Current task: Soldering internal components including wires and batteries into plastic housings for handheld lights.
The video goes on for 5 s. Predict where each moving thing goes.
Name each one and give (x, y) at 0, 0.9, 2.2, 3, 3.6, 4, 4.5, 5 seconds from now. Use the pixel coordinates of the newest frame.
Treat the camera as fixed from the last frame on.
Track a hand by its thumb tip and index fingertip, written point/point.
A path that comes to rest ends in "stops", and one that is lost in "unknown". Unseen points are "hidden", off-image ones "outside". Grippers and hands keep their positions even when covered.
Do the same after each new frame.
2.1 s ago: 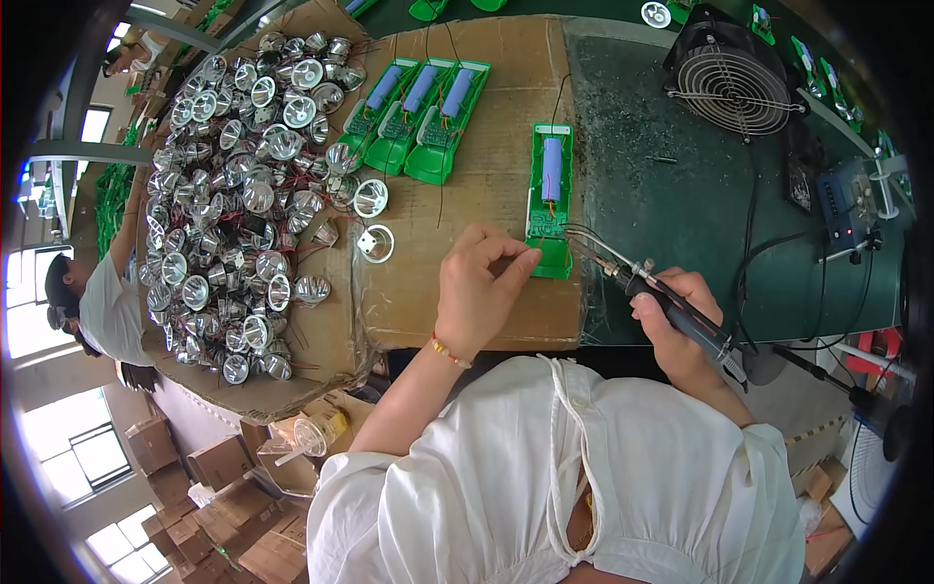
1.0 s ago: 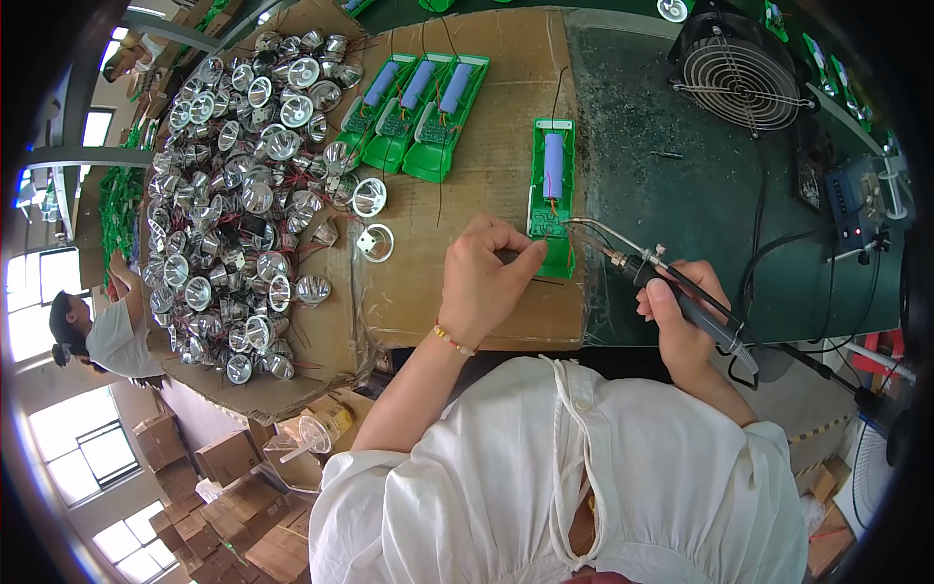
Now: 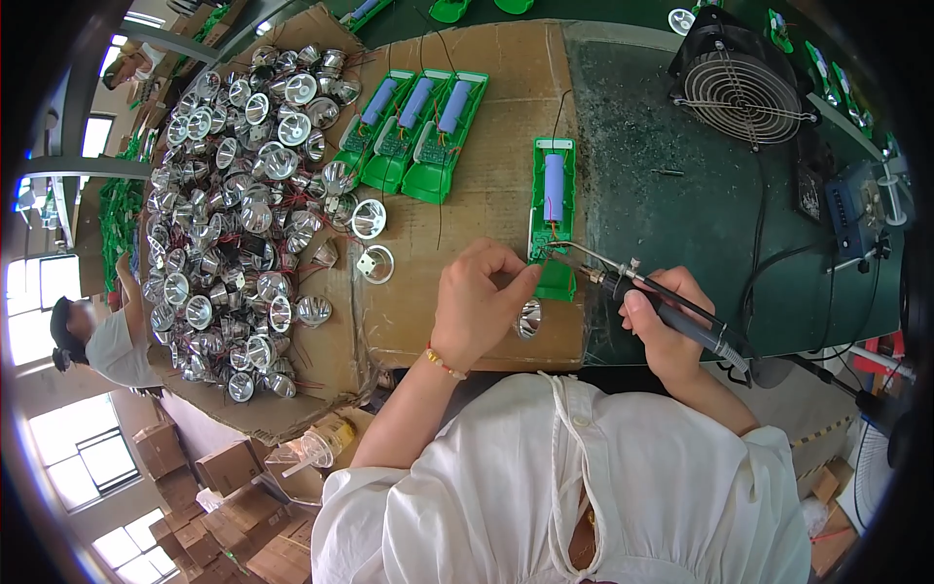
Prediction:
soldering iron with solder feeder: (668, 311) (711, 292) (694, 278) (695, 281) (677, 320) (653, 324) (646, 314) (654, 315)
green housing with battery: (552, 218) (549, 220) (633, 18) stops
green housing with battery: (514, 4) (514, 4) (525, 171) (527, 226) stops
silver reflector with wires: (527, 317) (523, 328) (599, 31) stops
silver reflector with wires: (375, 263) (375, 263) (375, 263) (416, 295) (444, 316) hidden hidden hidden
left hand: (533, 268)/(519, 275) (521, 276)/(512, 275) (543, 243)/(513, 210) (423, 250)/(401, 257) (451, 276)/(445, 275) (491, 272)/(488, 279) (507, 264)/(497, 271) (505, 264)/(493, 270)
right hand: (629, 292)/(640, 288) (685, 269)/(691, 267) (671, 267)/(682, 261) (682, 267)/(683, 259) (651, 306)/(660, 297) (613, 315)/(626, 299) (603, 294)/(616, 288) (614, 298)/(626, 289)

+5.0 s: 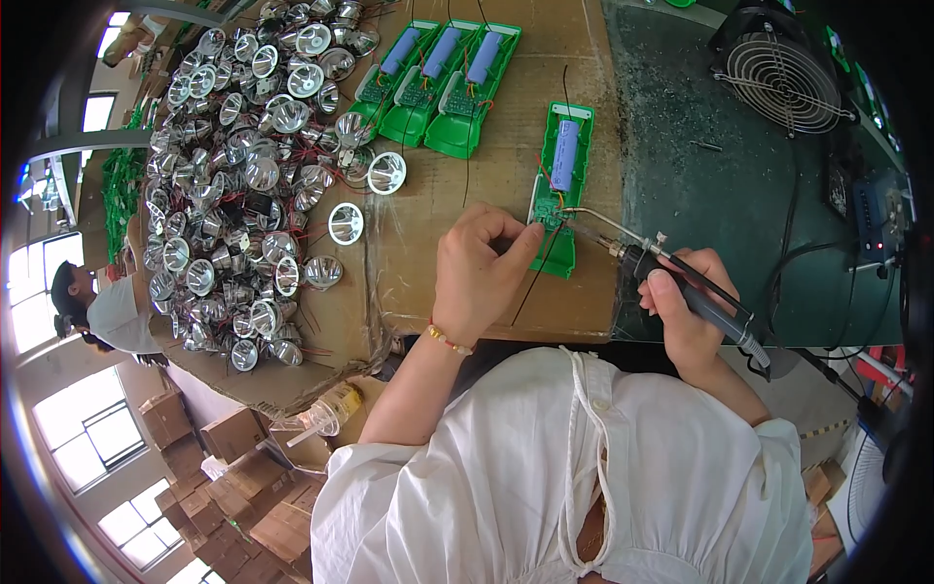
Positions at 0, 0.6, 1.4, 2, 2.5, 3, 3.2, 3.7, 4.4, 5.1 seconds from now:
soldering iron with solder feeder: (690, 295) (698, 297) (698, 306) (701, 303) (729, 280) (721, 275) (723, 277) (731, 251) (735, 268) (692, 296)
green housing with battery: (560, 188) (560, 188) (560, 188) (560, 188) (590, 145) outside stops
green housing with battery: outside outside outside outside outside outside outside (562, 143) (560, 173) (560, 173)
silver reflector with wires: hidden hidden hidden hidden (570, 244) outside stops
left hand: (535, 228)/(520, 234) (535, 228)/(522, 237) (547, 243)/(531, 241) (549, 238)/(529, 243) (543, 204)/(526, 218) outside outside (530, 204)/(522, 210) (472, 242)/(475, 222) (532, 229)/(525, 232)
right hand: (651, 273)/(663, 265) (663, 274)/(672, 265) (651, 287)/(666, 280) (669, 284)/(681, 276) (700, 256)/(712, 253) (683, 257)/(704, 249) (687, 256)/(704, 253) (712, 227)/(715, 225) (712, 234)/(715, 234) (657, 276)/(670, 269)

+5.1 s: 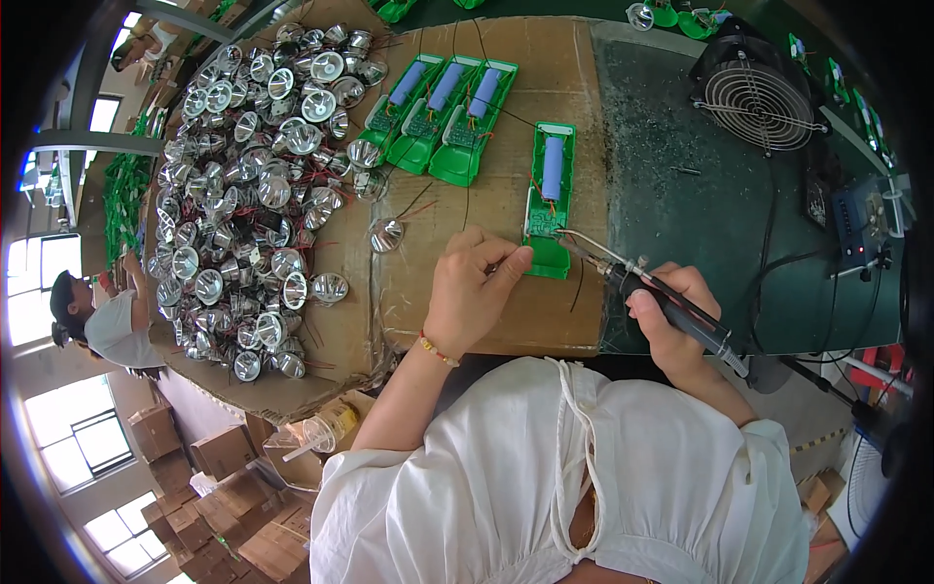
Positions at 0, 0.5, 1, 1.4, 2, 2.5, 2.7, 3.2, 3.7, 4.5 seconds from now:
soldering iron with solder feeder: (671, 307) (672, 302) (671, 295) (668, 291) (703, 281) (700, 276) (704, 276) (712, 267) (711, 283) (666, 301)
green housing with battery: (549, 199) (549, 199) (549, 199) (549, 199) (553, 198) (620, 3) stops
green housing with battery: (474, 121) (474, 121) (474, 121) (474, 121) (474, 121) (474, 121) (474, 121) (524, 181) (536, 200) (536, 200)
silver reflector with wires: hidden hidden hidden hidden (515, 288) (574, 53) (591, 23) stops
left hand: (524, 251)/(518, 254) (540, 248)/(531, 255) (539, 247)/(530, 256) (541, 248)/(530, 260) (518, 235)/(518, 243) (569, 8)/(550, 8) (534, 12)/(511, 10) (552, 243)/(532, 257) (414, 203)/(402, 202) (497, 246)/(490, 249)
right hand: (638, 290)/(651, 283) (631, 282)/(643, 278) (634, 275)/(645, 270) (629, 268)/(638, 266) (681, 252)/(686, 253) (669, 256)/(679, 256) (670, 253)/(679, 253) (693, 239)/(695, 241) (687, 254)/(691, 255) (624, 282)/(639, 276)

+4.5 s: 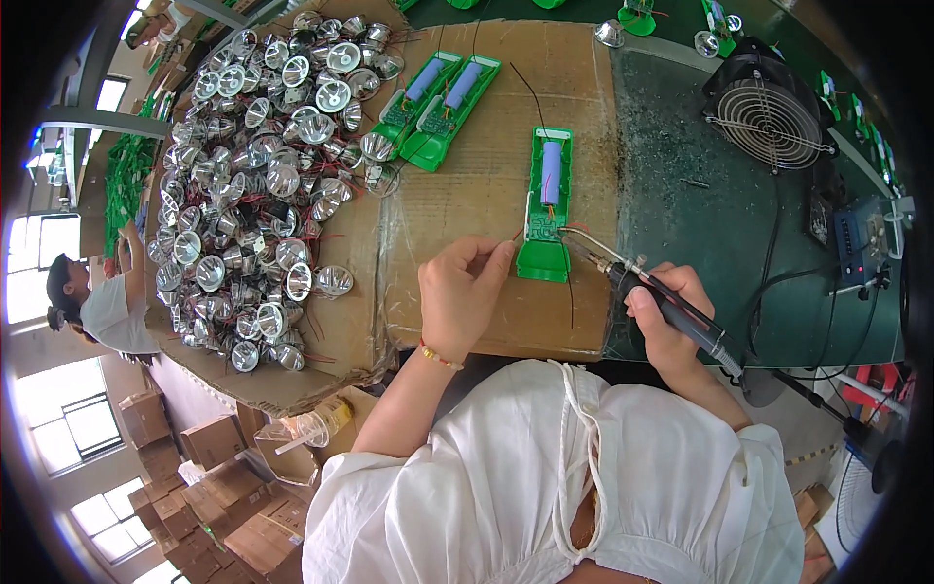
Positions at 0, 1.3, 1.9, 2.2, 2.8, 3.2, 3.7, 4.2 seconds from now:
soldering iron with solder feeder: (671, 310) (673, 304) (671, 306) (681, 303) (712, 290) (706, 290) (708, 272) (718, 257)
green housing with battery: (546, 204) (546, 204) (546, 204) (546, 204) (655, 95) (734, 27) stops
green housing with battery: outside outside outside outside outside outside (568, 67) (554, 196)
silver reflector with wires: hidden (486, 269) (535, 210) (560, 181) (609, 125) (710, 36) stops
left hand: (506, 248)/(498, 250) (515, 244)/(507, 249) (532, 249)/(522, 253) (531, 247)/(521, 252) (602, 110)/(591, 117) outside (566, 113)/(557, 63) (393, 196)/(348, 174)
right hand: (631, 289)/(645, 284) (636, 282)/(648, 278) (629, 285)/(642, 284) (649, 279)/(661, 276) (678, 259)/(687, 261) (673, 264)/(686, 263) (680, 246)/(689, 249) (701, 231)/(701, 236)

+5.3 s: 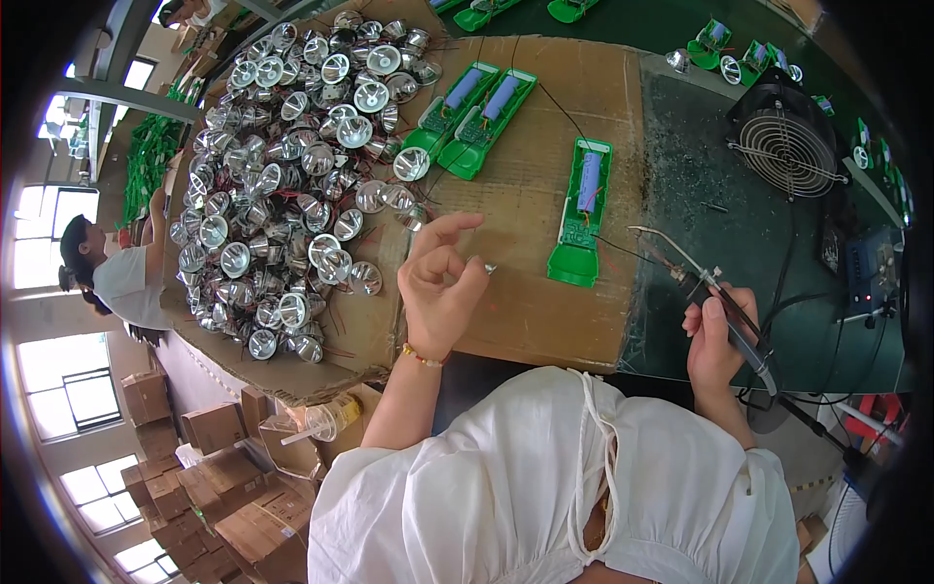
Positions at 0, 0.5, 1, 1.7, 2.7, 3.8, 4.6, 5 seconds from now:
soldering iron with solder feeder: (730, 321) (712, 327) (685, 306) (703, 312) (688, 317) (723, 313) (718, 313) (713, 313)
green housing with battery: (581, 212) (581, 212) (581, 212) (581, 212) (581, 212) (585, 208) (703, 28) (716, 34)
green housing with battery: (572, 9) (572, 9) (572, 9) (572, 9) (572, 9) (572, 9) (572, 9) (623, 37)
silver reflector with wires: (454, 277) (519, 299) hidden hidden hidden (541, 295) (677, 62) (687, 50)
left hand: (483, 253)/(473, 272) (535, 248)/(534, 253) (550, 248)/(540, 254) (549, 251)/(541, 254) (564, 251)/(555, 247) (556, 249)/(544, 248) (670, 42)/(651, 37) (626, 54)/(621, 20)
right hand: (712, 296)/(713, 292) (688, 302)/(695, 298) (647, 281)/(659, 282) (674, 285)/(680, 284) (652, 291)/(662, 291) (701, 283)/(702, 283) (688, 282)/(698, 285) (686, 287)/(694, 291)

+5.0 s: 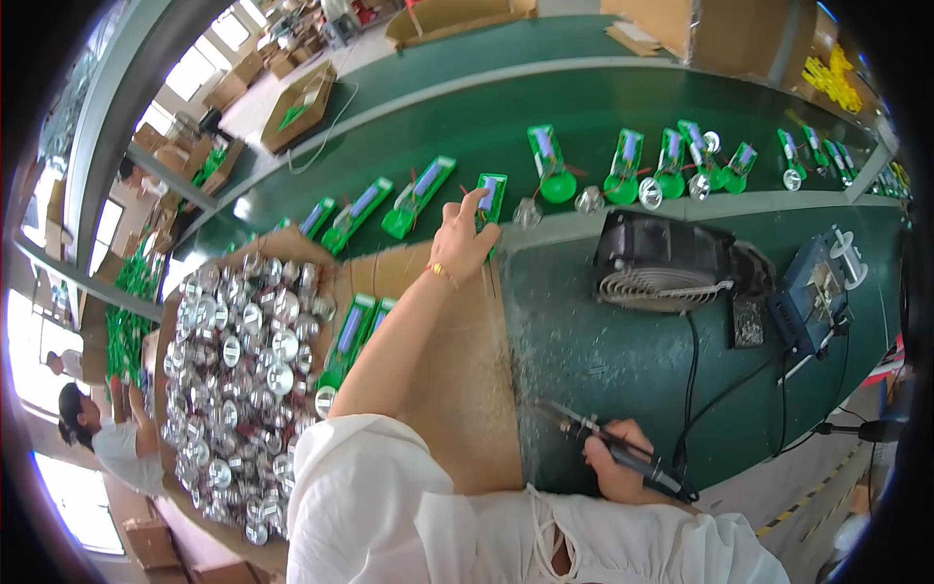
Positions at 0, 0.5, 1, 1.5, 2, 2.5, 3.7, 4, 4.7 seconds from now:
soldering iron with solder feeder: (622, 451) (634, 432) (630, 437) (608, 473) (571, 486) (580, 485) (575, 483) (571, 472) (593, 472)
green housing with battery: (489, 204) (473, 405) stops
silver reflector with wires: (306, 426) (306, 426) (308, 426) hidden hidden hidden (436, 494) stops
left hand: (492, 227)/(482, 187) (405, 442)/(382, 420) (334, 420)/(328, 417) (436, 446)/(433, 439) (458, 441)/(452, 442) stops
right hand: (587, 439)/(598, 438) (612, 413)/(616, 415) (604, 415)/(608, 415) (573, 455)/(582, 451) (535, 475)/(550, 470) (544, 472)/(556, 466) (538, 471)/(550, 467) (533, 458)/(546, 453) (560, 457)/(572, 454)

